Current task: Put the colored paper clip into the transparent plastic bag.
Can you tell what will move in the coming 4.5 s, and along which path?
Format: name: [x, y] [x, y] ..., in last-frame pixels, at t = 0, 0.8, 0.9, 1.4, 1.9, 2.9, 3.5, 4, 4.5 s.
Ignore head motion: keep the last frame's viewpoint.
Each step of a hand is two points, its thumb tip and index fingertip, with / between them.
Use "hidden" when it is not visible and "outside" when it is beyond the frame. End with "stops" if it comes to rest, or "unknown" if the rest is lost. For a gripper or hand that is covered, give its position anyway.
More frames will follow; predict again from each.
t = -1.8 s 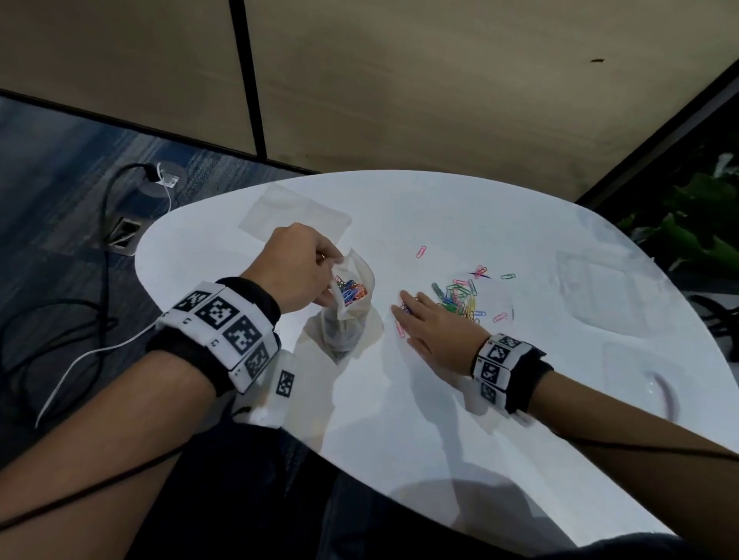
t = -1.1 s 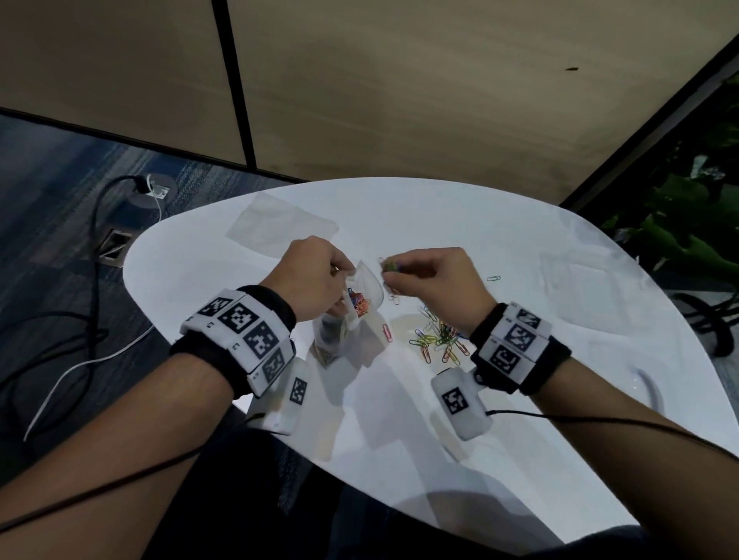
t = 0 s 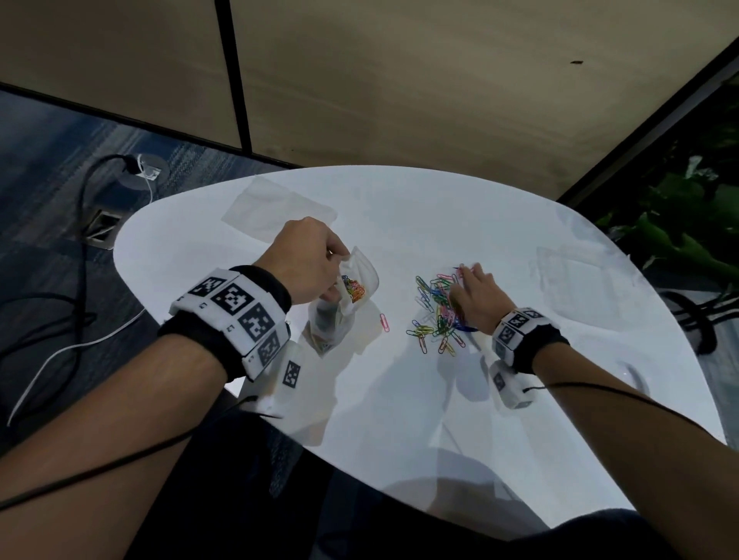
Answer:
clear bag of paper clips: [342, 299] [358, 306] [359, 305] [342, 318] [347, 304] [355, 309] [344, 316] [342, 316] [339, 300]
small bunch of colored paper clips: [457, 281] [437, 252] [412, 255] hidden hidden hidden hidden hidden hidden
small bunch of colored paper clips: hidden hidden hidden hidden [420, 302] [409, 260] hidden hidden hidden
left hand: [333, 256]/[344, 258] [356, 263]/[368, 268] [358, 263]/[369, 269] [354, 263]/[370, 270] [340, 259]/[355, 264] [351, 266]/[364, 271] [351, 264]/[365, 272] [345, 263]/[363, 269] [320, 256]/[332, 260]
right hand: [455, 323]/[464, 305] [436, 264]/[435, 257] [413, 270]/[408, 262] [380, 292]/[365, 298] [423, 317]/[413, 293] [410, 262]/[403, 255] [372, 290]/[363, 296] [373, 294]/[357, 302] [386, 356]/[368, 325]

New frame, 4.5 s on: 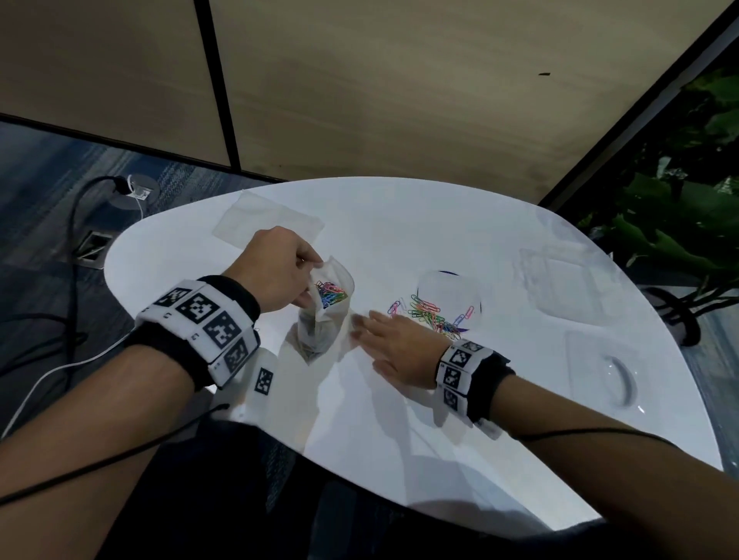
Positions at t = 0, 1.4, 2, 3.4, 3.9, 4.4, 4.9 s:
clear bag of paper clips: [326, 305] [332, 324] [328, 323] [306, 313] [358, 321] [384, 336] [375, 334]
small bunch of colored paper clips: [425, 312] [355, 288] hidden hidden hidden hidden hidden
small bunch of colored paper clips: hidden hidden hidden [421, 331] [437, 306] [403, 302] hidden
left hand: [305, 262]/[318, 266] [339, 276]/[352, 282] [330, 273]/[350, 278] [296, 268]/[313, 274] [360, 282]/[373, 292] [396, 288]/[409, 296] [385, 284]/[400, 292]
right hand: [375, 359]/[357, 330] [356, 304]/[351, 302] [362, 301]/[345, 310] [447, 357]/[425, 334] [435, 303]/[436, 298] [407, 311]/[403, 306] [426, 307]/[404, 318]

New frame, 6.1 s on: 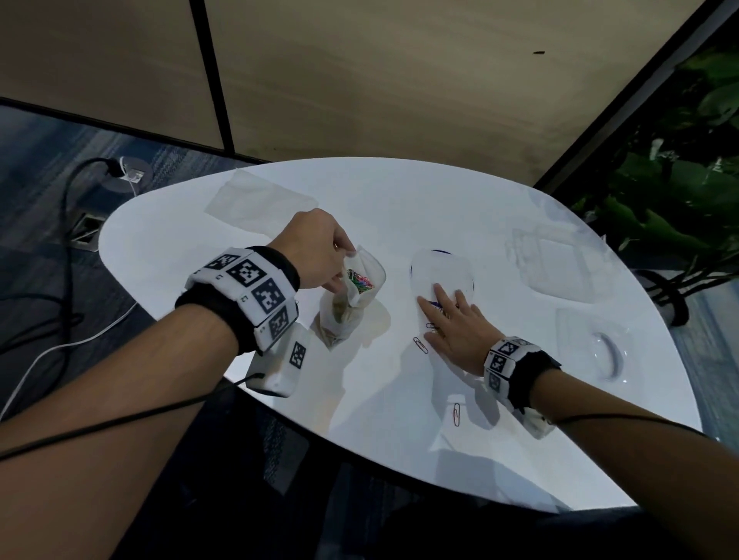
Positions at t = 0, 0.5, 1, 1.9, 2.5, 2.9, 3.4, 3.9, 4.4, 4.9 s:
clear bag of paper clips: [350, 296] [360, 299] [363, 297] [408, 318] [394, 321] [381, 327] [384, 337] [394, 338] [390, 341] [395, 335]
small bunch of colored paper clips: hidden [422, 324] [456, 345] [456, 345] [458, 363] [460, 375] [450, 342] [438, 298] [418, 324] hidden
left hand: [341, 256]/[354, 258] [354, 255]/[367, 264] [357, 255]/[370, 263] [405, 272]/[415, 279] [385, 275]/[395, 284] [375, 280]/[386, 287] [378, 293]/[393, 300] [400, 289]/[413, 301] stops
right hand: [428, 330]/[425, 302] [445, 368]/[433, 350] [454, 306]/[447, 310] [474, 298]/[468, 289] [446, 392]/[447, 354] [461, 412]/[446, 368] [475, 385]/[466, 388] [439, 297]/[435, 286] [436, 318]/[410, 321] [464, 350]/[453, 342]

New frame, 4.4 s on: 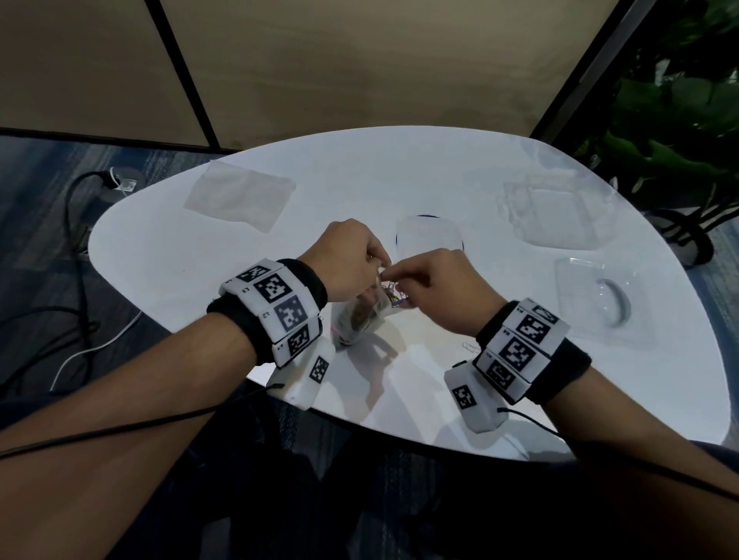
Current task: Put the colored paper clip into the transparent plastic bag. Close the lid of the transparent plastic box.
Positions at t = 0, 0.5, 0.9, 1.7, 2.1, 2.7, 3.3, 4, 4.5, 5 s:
clear bag of paper clips: [367, 309] [372, 302] [365, 302] [381, 304] [373, 308] [370, 302] [360, 302] [350, 299] [341, 288] [347, 252]
few linked paper clips: [458, 342] [458, 342] hidden hidden [409, 279] hidden hidden hidden hidden hidden
left hand: [371, 256]/[385, 267] [372, 255]/[387, 267] [356, 256]/[372, 267] [384, 259]/[397, 270] [376, 258]/[391, 270] [366, 249]/[381, 266] [330, 277]/[360, 270] [330, 269]/[336, 278] [311, 247]/[319, 261] [312, 218]/[317, 216]
right hand: [411, 280]/[385, 287] [452, 312]/[440, 305] [474, 352]/[469, 345] [470, 343]/[467, 339] [414, 267]/[412, 259] [391, 281]/[386, 270] [407, 276]/[404, 271] [334, 266]/[342, 272] [354, 255]/[356, 258] [450, 238]/[454, 221]

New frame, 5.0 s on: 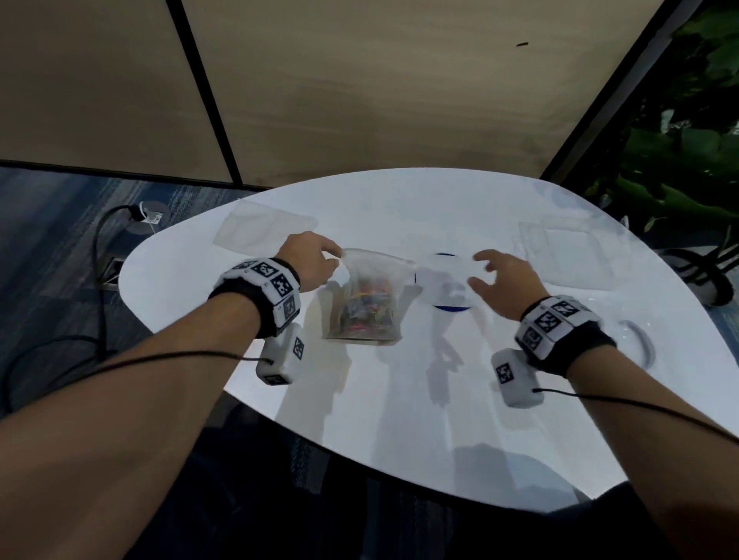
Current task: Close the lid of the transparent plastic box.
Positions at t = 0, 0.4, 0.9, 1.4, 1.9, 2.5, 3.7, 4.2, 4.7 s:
empty clear plastic bag: [263, 229] [263, 229] [262, 247] [276, 237] [495, 279] [489, 286] [456, 267] hidden hidden
transparent plastic box: [569, 254] [573, 251] [512, 270] [455, 306] [454, 320] stops
transparent box lid with handle: [629, 343] [629, 343] [629, 343] [629, 343] [624, 341] [617, 311] [542, 245] [467, 293] [471, 300]
left hand: [336, 256]/[340, 254] [319, 263]/[319, 261] [306, 264]/[300, 253] [298, 248]/[303, 225] [474, 281]/[481, 280] [498, 327]/[483, 301] [456, 304]/[468, 293] [427, 286]/[413, 273] [437, 309]/[415, 277]
right hand: [470, 278]/[473, 261] [544, 298]/[564, 267] [509, 303]/[500, 296] [462, 339]/[453, 338] [587, 349]/[633, 333] [604, 329]/[673, 319] [591, 255]/[581, 230] [508, 282]/[503, 266] [517, 298]/[505, 283]

